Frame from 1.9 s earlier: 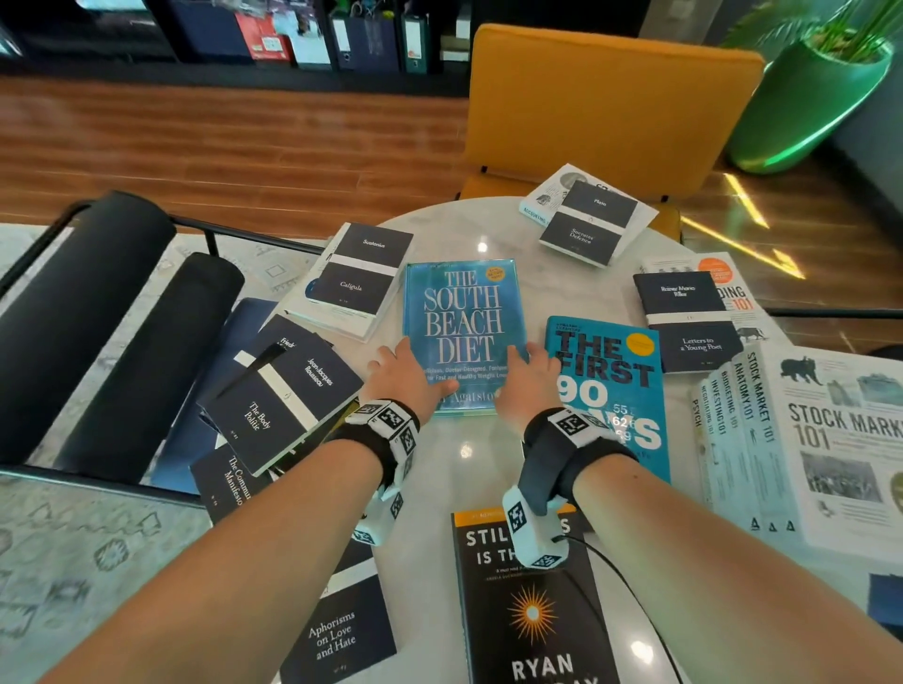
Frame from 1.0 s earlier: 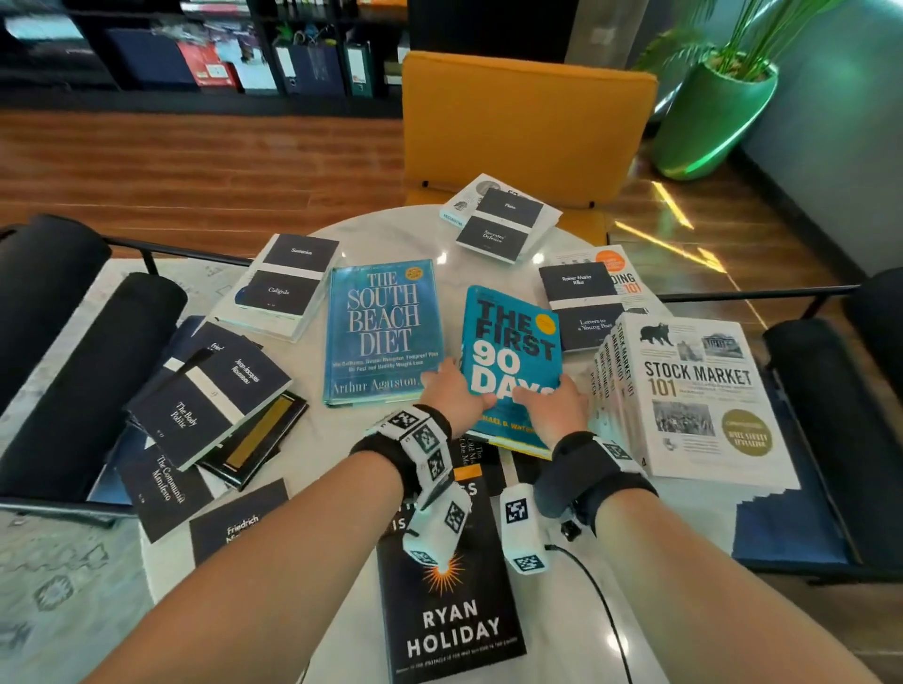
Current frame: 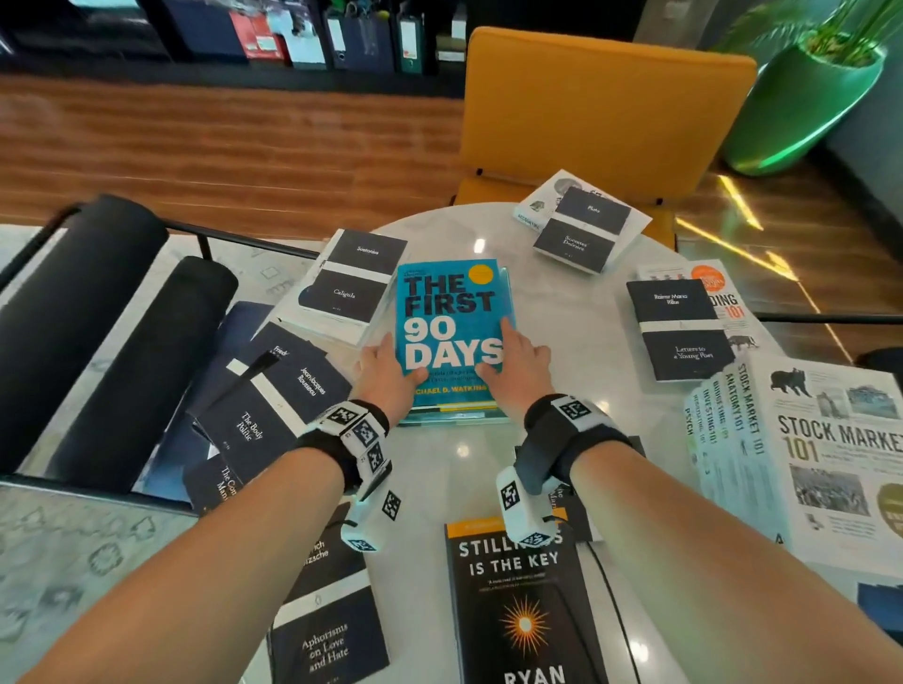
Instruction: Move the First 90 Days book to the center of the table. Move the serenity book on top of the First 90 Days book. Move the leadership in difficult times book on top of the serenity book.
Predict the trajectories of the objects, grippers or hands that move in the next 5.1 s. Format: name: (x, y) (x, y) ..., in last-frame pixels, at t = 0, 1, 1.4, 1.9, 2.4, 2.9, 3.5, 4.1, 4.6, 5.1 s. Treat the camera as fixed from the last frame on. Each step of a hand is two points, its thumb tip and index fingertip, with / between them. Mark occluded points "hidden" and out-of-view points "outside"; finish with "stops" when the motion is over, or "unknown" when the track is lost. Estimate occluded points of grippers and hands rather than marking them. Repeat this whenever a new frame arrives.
Stillness Is the Key book: (523, 622) (523, 622) (523, 622) (523, 622) (528, 618) (501, 514) (461, 304) (450, 315) (455, 322) (450, 327)
Rousseau Body Politic booklet: (277, 409) (277, 409) (277, 409) (277, 409) (277, 409) (277, 409) hidden hidden hidden (290, 385)
left hand: (424, 369)/(404, 346) (436, 413)/(417, 333) (435, 407)/(417, 331) (405, 471)/(406, 476) (517, 597)/(449, 556) (477, 491)/(418, 446) (449, 328)/(424, 310) (440, 396)/(409, 309) (436, 393)/(413, 314) (298, 382)/(277, 352)
right hand: (483, 361)/(504, 319) (493, 396)/(500, 336) (496, 398)/(499, 335) (474, 441)/(478, 448) (543, 594)/(557, 593) (514, 523)/(547, 478) (468, 331)/(491, 302) (464, 388)/(490, 314) (485, 383)/(495, 318) (371, 398)/(388, 403)

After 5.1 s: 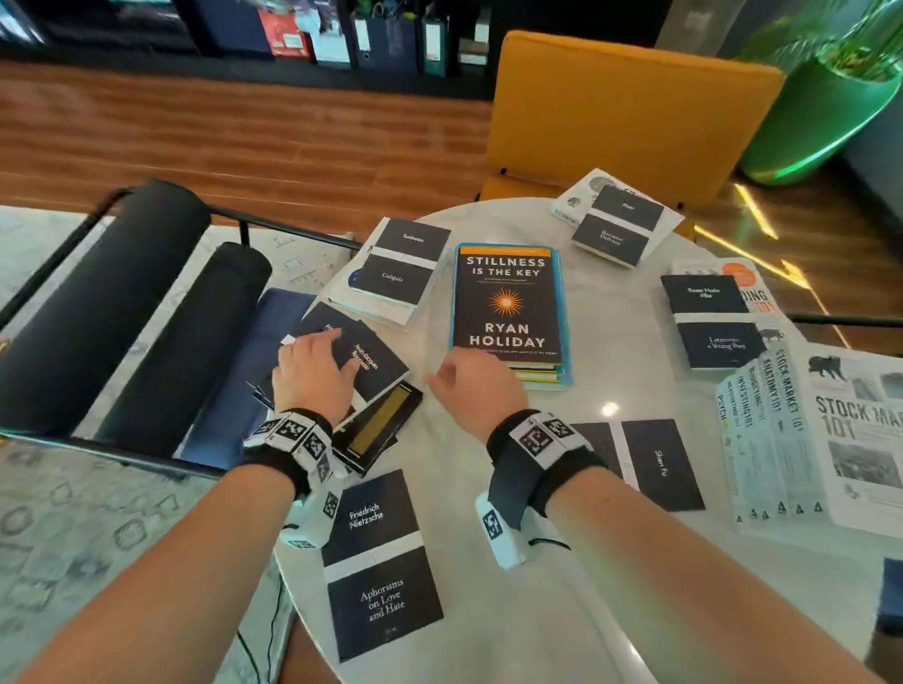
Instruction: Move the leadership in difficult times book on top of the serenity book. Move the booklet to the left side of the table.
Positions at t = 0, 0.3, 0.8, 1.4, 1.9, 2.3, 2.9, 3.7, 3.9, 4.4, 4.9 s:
black Leading in Tough Times book: (374, 422) (374, 422) (332, 404) (341, 383) (431, 314) (500, 282) (504, 294) stops
Rousseau Body Politic booklet: (346, 360) (351, 396) (422, 446) (467, 463) (476, 461) (476, 461) (476, 461) (476, 461) (476, 461) (491, 501) (506, 498)
Nietzsche Aphorisms booklet: (377, 560) (377, 560) (377, 560) (377, 560) (377, 560) (377, 560) (377, 560) (377, 560) (377, 560) (378, 577) (392, 580)
left hand: (356, 356)/(335, 328) (356, 396)/(301, 365) (344, 403)/(316, 398) (332, 393)/(249, 341) (405, 304)/(373, 270) (500, 311)/(464, 267) (485, 370)/(464, 298) (467, 380)/(439, 320) (414, 438)/(404, 419) (398, 556)/(302, 550) (371, 533)/(344, 532)
right hand: (431, 370)/(444, 376) (400, 403)/(425, 407) (441, 451)/(443, 441) (471, 435)/(487, 413) (474, 329)/(496, 298) (538, 299)/(535, 280) (517, 355)/(542, 301) (560, 369)/(571, 331) (481, 458)/(523, 431) (483, 529)/(540, 492) (549, 503)/(553, 480)

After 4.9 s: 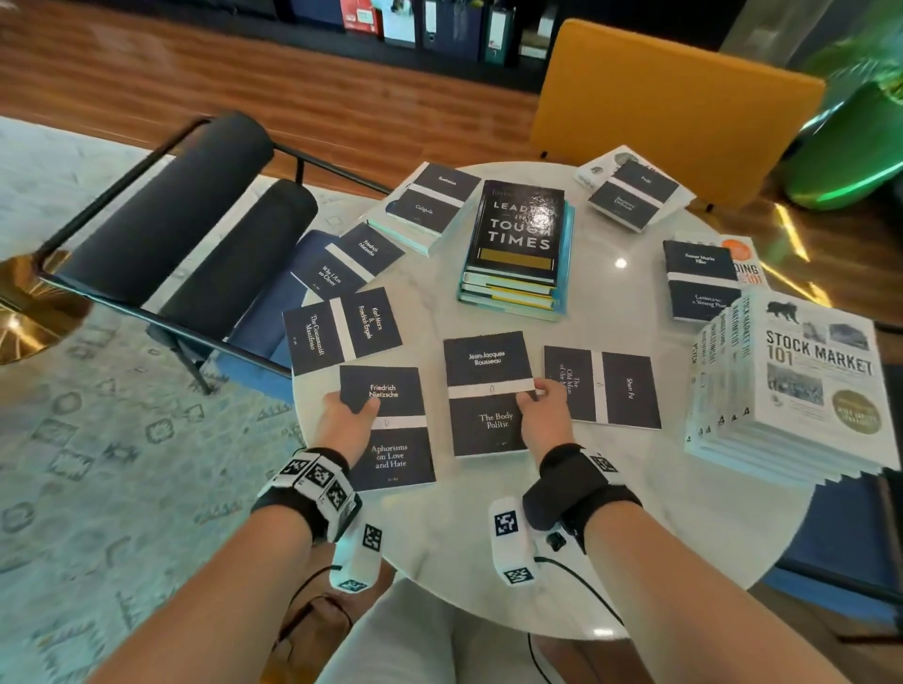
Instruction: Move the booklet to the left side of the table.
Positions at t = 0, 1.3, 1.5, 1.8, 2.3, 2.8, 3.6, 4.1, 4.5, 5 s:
Rousseau Body Politic booklet: (490, 391) (457, 416) hidden hidden hidden hidden hidden hidden hidden hidden
Shen Fu Old Man of the Moon booklet: (601, 386) (517, 387) (462, 409) (457, 398) (443, 373) (425, 358) hidden hidden hidden hidden
Communist Manifesto booklet: (341, 329) (341, 329) (341, 329) (341, 329) (341, 327) (340, 328) (405, 329) (400, 317) (409, 295) hidden
Nietzsche Why I Am So Clever booklet: (347, 262) (347, 262) (347, 262) (347, 262) (347, 262) (347, 262) (349, 264) (324, 264) (364, 289) (371, 291)
left hand: (374, 394)/(353, 396) (428, 363)/(433, 382) (457, 409)/(430, 391) (447, 412)/(426, 376) (330, 338)/(319, 326) (310, 314)/(302, 324) (338, 284)/(325, 272) (311, 270)/(284, 264) (350, 290)/(321, 282) (359, 284)/(338, 290)
right hand: (525, 396)/(532, 383) (523, 421)/(510, 411) (496, 457)/(480, 456) (473, 411)/(506, 386) (453, 374)/(465, 371) (438, 361)/(451, 359) (410, 329)/(422, 329) (406, 320)/(418, 316) (401, 279)/(416, 290) (425, 211)/(452, 216)

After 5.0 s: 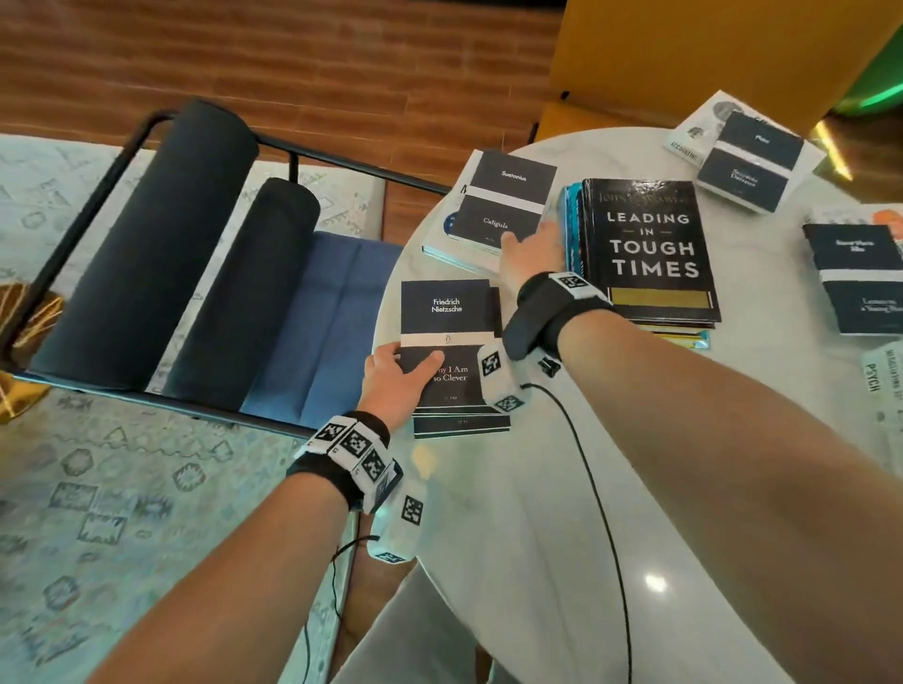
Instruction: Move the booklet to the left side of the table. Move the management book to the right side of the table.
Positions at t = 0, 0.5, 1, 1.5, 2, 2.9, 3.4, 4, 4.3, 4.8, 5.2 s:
Suetonius Caligula booklet: (502, 200) (510, 202) (472, 332) (462, 346) stops
white Management 101 book: (451, 227) (451, 227) (451, 227) (451, 227) (492, 209) (620, 140) outside outside outside outside outside
left hand: (445, 348)/(405, 346) (450, 350)/(409, 347) (446, 325)/(423, 353) (440, 326)/(391, 317) (452, 227)/(433, 237) (590, 187)/(558, 138) outside outside outside outside outside
right hand: (506, 230)/(536, 228) (518, 229)/(523, 235) (513, 376)/(507, 372) (510, 327)/(528, 308) (519, 259)/(518, 268) (655, 179)/(649, 186) outside outside outside outside outside

